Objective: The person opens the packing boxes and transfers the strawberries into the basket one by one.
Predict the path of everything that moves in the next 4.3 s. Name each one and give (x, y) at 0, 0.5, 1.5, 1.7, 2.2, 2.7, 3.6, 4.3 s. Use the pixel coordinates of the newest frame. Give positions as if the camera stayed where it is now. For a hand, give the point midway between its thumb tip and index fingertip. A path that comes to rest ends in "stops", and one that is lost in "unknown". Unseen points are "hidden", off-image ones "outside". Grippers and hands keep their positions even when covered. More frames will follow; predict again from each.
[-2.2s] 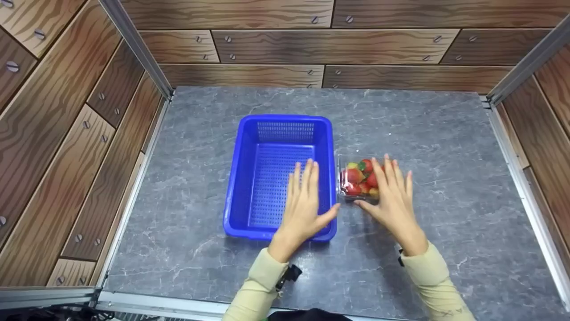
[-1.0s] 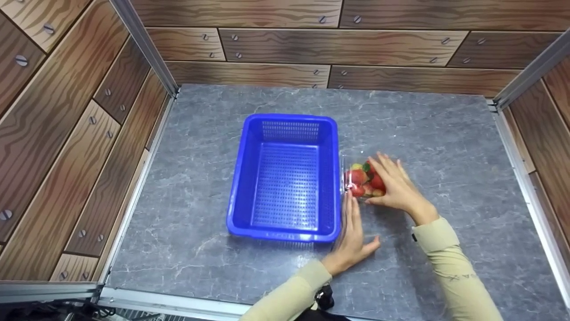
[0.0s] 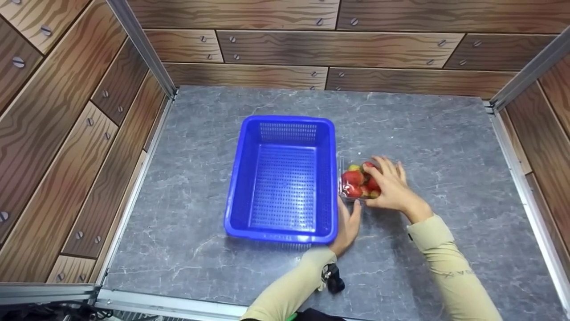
right hand: (371, 189) (368, 186) (367, 187) (368, 188) (367, 186) (366, 186) (372, 176) (379, 146)

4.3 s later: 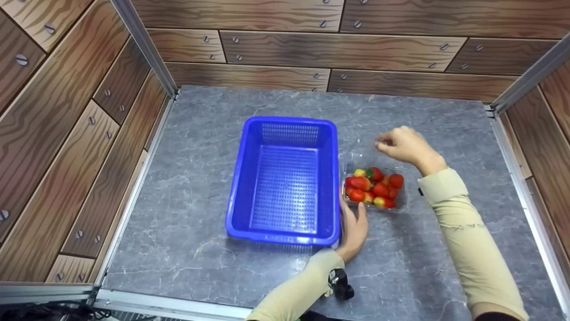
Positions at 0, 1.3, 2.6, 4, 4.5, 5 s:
right hand: (381, 149) (404, 157) (401, 163) (402, 162) (408, 158) (372, 188)

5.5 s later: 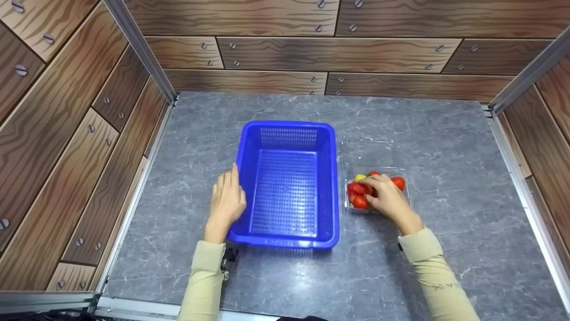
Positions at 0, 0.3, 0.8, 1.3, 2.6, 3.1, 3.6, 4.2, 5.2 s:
long red and yellow strawberry: (361, 188) (360, 188) (361, 188) (362, 186) (337, 176) (306, 175) (281, 178) (267, 189) (268, 200)
right hand: (368, 192) (367, 192) (367, 193) (367, 190) (342, 180) (313, 180) (290, 184) (277, 194) (275, 200)

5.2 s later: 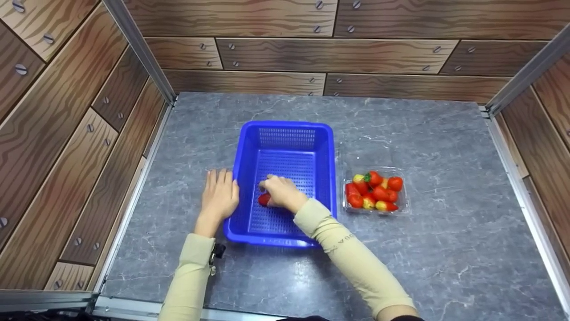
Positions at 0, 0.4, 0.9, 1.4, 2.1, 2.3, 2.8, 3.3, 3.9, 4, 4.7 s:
right hand: (274, 200) (274, 187) (280, 177) (303, 167) (363, 181) (367, 188) (367, 191) (365, 200) (358, 205) (358, 205) (359, 200)

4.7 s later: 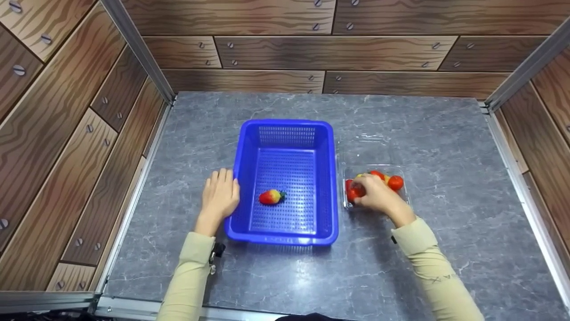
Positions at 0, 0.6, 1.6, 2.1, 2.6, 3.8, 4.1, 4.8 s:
small round red strawberry: (356, 191) (354, 174) (312, 156) (298, 155) (292, 163) (283, 179) stops
right hand: (360, 197) (357, 179) (317, 162) (304, 162) (300, 169) (295, 184) stops

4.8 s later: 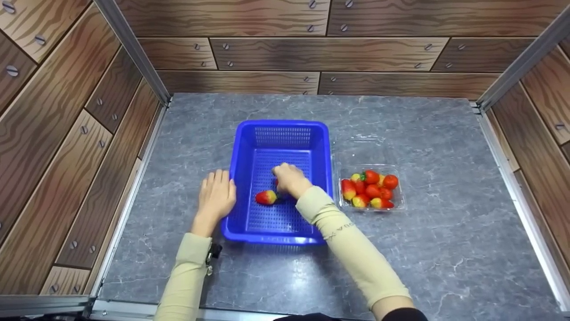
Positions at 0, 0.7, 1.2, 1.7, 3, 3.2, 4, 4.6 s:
right hand: (287, 185) (289, 172) (304, 164) (326, 156) (372, 190) stops

